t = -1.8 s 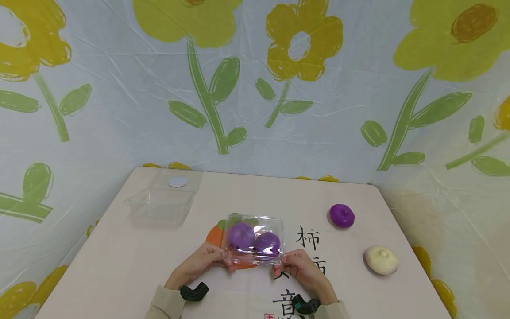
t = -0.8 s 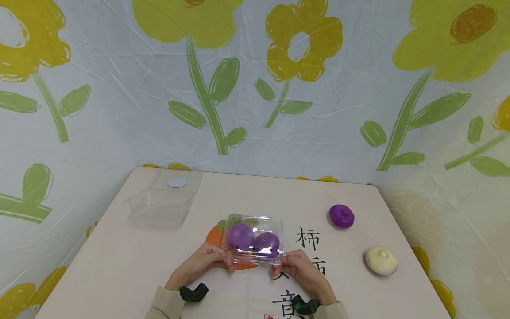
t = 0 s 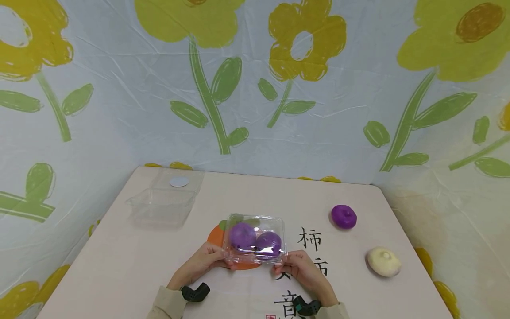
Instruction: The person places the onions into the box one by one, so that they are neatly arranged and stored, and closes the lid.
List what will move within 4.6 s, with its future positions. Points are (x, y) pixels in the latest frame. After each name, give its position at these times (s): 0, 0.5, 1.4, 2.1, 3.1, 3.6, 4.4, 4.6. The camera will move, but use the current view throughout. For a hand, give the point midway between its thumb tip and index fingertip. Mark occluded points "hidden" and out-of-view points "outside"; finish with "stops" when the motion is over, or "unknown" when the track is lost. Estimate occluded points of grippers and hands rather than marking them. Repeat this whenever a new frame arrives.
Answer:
clear plastic box of two purple onions: (255, 239) (256, 237) (257, 216) (257, 197) (257, 182) stops
left hand: (230, 261) (231, 257) (235, 233) (236, 207) (237, 192) (235, 193) (186, 205) (146, 194)
right hand: (281, 264) (281, 260) (279, 235) (277, 213) (276, 199) (280, 198) (246, 200) (226, 204)

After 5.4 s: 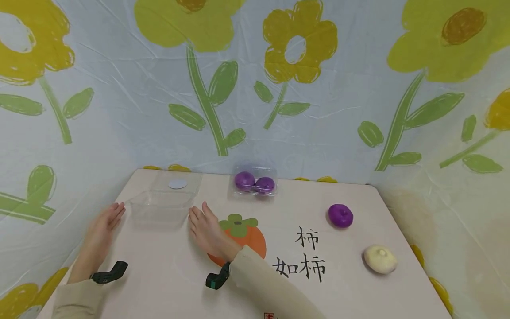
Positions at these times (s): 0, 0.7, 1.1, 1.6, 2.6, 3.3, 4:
clear clamshell box with white label: (165, 199) (164, 205) (163, 221) (169, 238) (199, 248) (229, 249) (249, 248)
left hand: (111, 207) (116, 212) (113, 230) (123, 254) (160, 273) (194, 274) (219, 271)
right hand: (197, 206) (192, 212) (189, 233) (193, 261) (228, 271) (259, 270) (282, 269)

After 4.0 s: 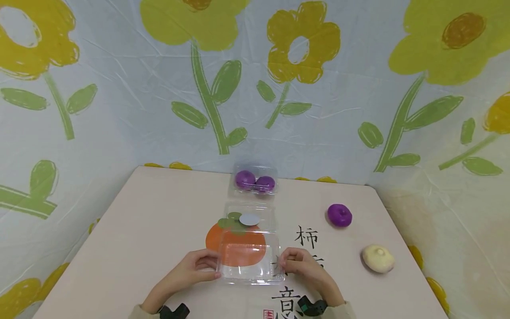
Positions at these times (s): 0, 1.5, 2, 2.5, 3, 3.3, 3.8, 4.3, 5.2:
left hand: (220, 269) (223, 255) stops
right hand: (282, 267) (282, 259) (282, 260) (282, 260) (302, 239) (330, 218) (343, 211) (342, 214) (341, 207)

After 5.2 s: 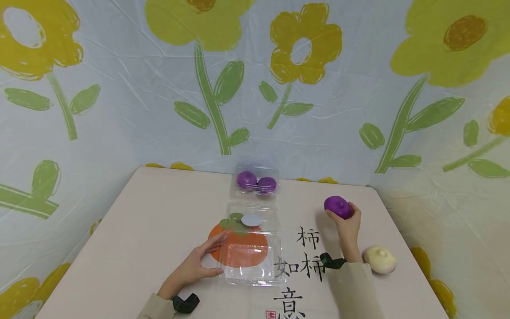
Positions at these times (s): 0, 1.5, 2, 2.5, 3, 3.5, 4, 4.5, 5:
purple onion: (337, 208) (278, 224) (251, 245) (241, 254) stops
right hand: (343, 208) (280, 224) (251, 245) (240, 256) (240, 255) (240, 254) (241, 252) (252, 247) (297, 233)

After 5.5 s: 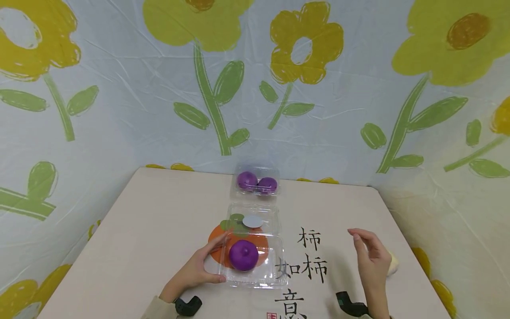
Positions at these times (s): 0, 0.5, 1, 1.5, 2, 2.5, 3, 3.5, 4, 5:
white onion: (385, 261) (385, 261) (383, 260) (383, 259) (381, 258) (371, 250) (358, 243) (343, 235) (323, 234) (283, 250)
right hand: (358, 234) (400, 243) (389, 253) (384, 257) (382, 254) (373, 247) (358, 241) (342, 233) (320, 232) (281, 251)

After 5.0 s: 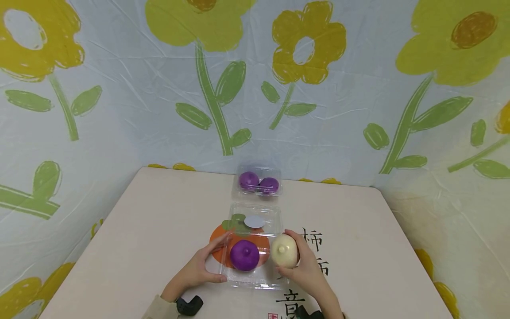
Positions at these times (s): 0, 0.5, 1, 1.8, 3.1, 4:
white onion: (284, 251) (272, 262) (268, 264) stops
right hand: (282, 252) (269, 262) (264, 263) (267, 252) (283, 236) (284, 235)

